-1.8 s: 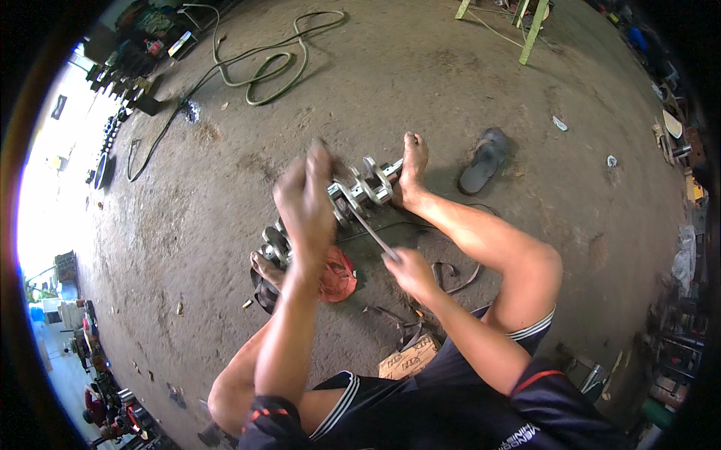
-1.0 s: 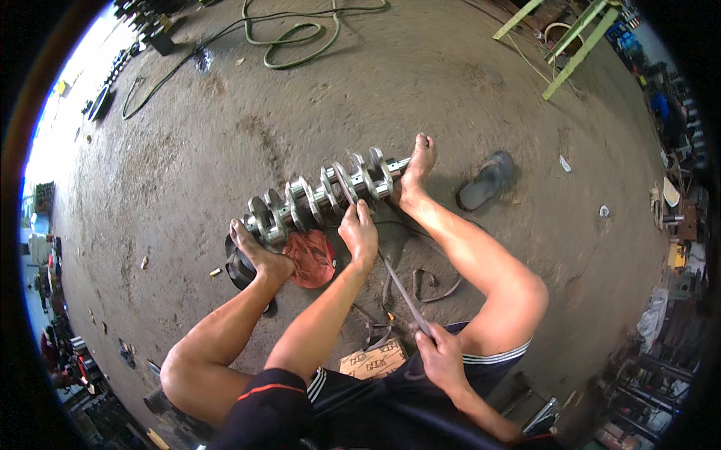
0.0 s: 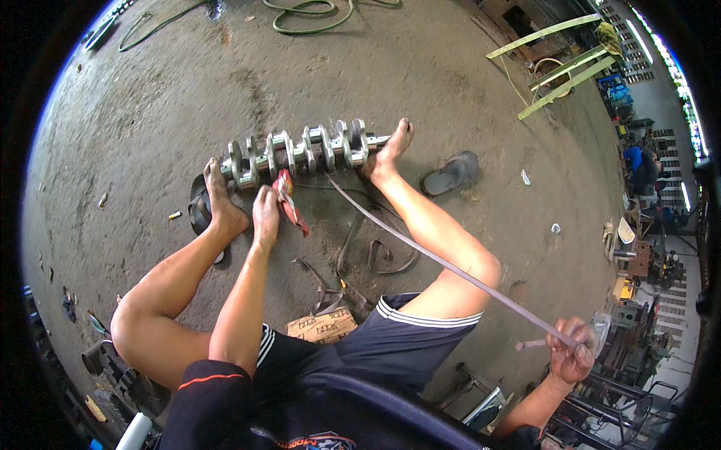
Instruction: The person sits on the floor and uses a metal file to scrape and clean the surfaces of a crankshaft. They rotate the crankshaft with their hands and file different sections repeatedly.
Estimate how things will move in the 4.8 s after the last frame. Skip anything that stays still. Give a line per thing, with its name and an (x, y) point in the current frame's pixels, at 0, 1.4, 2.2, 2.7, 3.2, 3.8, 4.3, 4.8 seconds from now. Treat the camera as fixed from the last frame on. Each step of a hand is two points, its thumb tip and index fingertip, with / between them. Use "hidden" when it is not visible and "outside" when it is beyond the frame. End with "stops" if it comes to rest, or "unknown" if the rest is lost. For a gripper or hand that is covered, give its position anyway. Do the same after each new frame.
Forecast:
long abrasive sanding strip: (445, 264) (521, 361) (503, 284) (546, 214) (549, 275) (534, 330) (624, 208) (471, 211)
red rag: (288, 200) (380, 396) (254, 311) (311, 281) (301, 267) stops
left hand: (275, 192)/(280, 190) (379, 409)/(362, 396) (281, 289)/(276, 288) (327, 263)/(329, 234) (421, 234)/(413, 229) (276, 255)/(265, 256) (440, 302)/(449, 277) (217, 19)/(308, 38)
right hand: (584, 350)/(571, 354) (670, 308)/(665, 303) (688, 266)/(684, 272) (689, 214)/(687, 204) unknown

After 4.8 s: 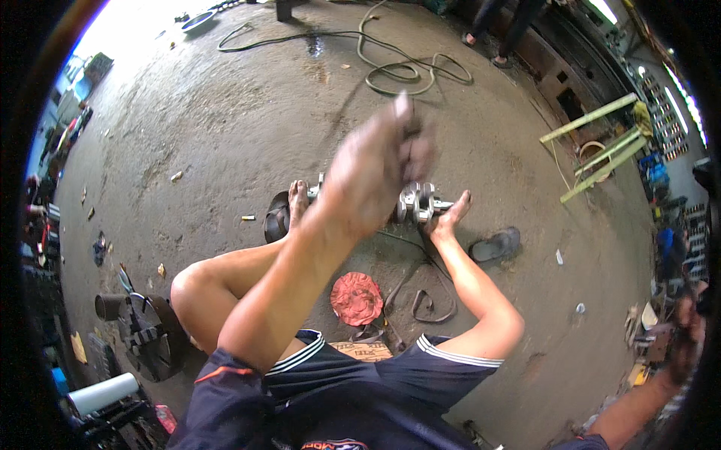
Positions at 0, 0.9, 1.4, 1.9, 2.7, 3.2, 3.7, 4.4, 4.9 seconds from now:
long abrasive sanding strip: (514, 255) (327, 244) (364, 300) (372, 258) (364, 238) (359, 235) (359, 236) (372, 225) (388, 223)
left hand: (413, 100)/(444, 126) (159, 168)/(170, 165) (367, 245)/(360, 245) (377, 256)/(382, 258) (367, 193)/(360, 193) (362, 201)/(358, 206) (364, 203)/(358, 206) (375, 134)/(372, 128) (400, 158)/(392, 136)
right hand: (690, 306)/(685, 291) (431, 292)/(433, 301) (397, 281)/(402, 272) (378, 262)/(372, 267) (362, 236)/(364, 236) (362, 226)/(361, 218) (363, 228)/(361, 224) (357, 268)/(350, 273) (365, 246)/(357, 250)

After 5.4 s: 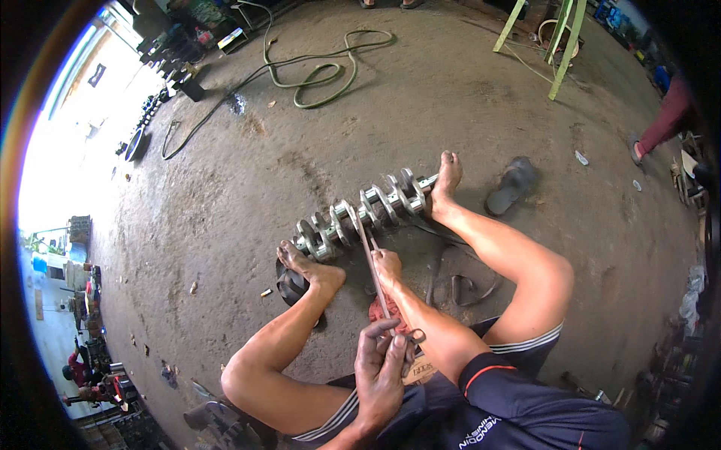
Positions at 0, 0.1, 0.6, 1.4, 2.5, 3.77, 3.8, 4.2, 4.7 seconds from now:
long abrasive sanding strip: (367, 250) (369, 249) (371, 245) (370, 236) (405, 274) (416, 295) (417, 298) (374, 240) (381, 236)
left hand: (403, 339)/(393, 320) (404, 324)/(395, 310) (380, 258)/(372, 246) (411, 311)/(410, 297) (351, 187)/(348, 184) (375, 232)/(371, 229) (371, 227)/(367, 223) (388, 261)/(386, 253) (399, 262)/(399, 259)
right hand: (373, 250)/(372, 256) (379, 260)/(376, 262) (405, 312)/(401, 307) (374, 253)/(375, 253) (445, 359)/(441, 349) (443, 348)/(439, 338) (447, 353)/(444, 343) (380, 262)/(380, 258) (414, 303)/(410, 301)

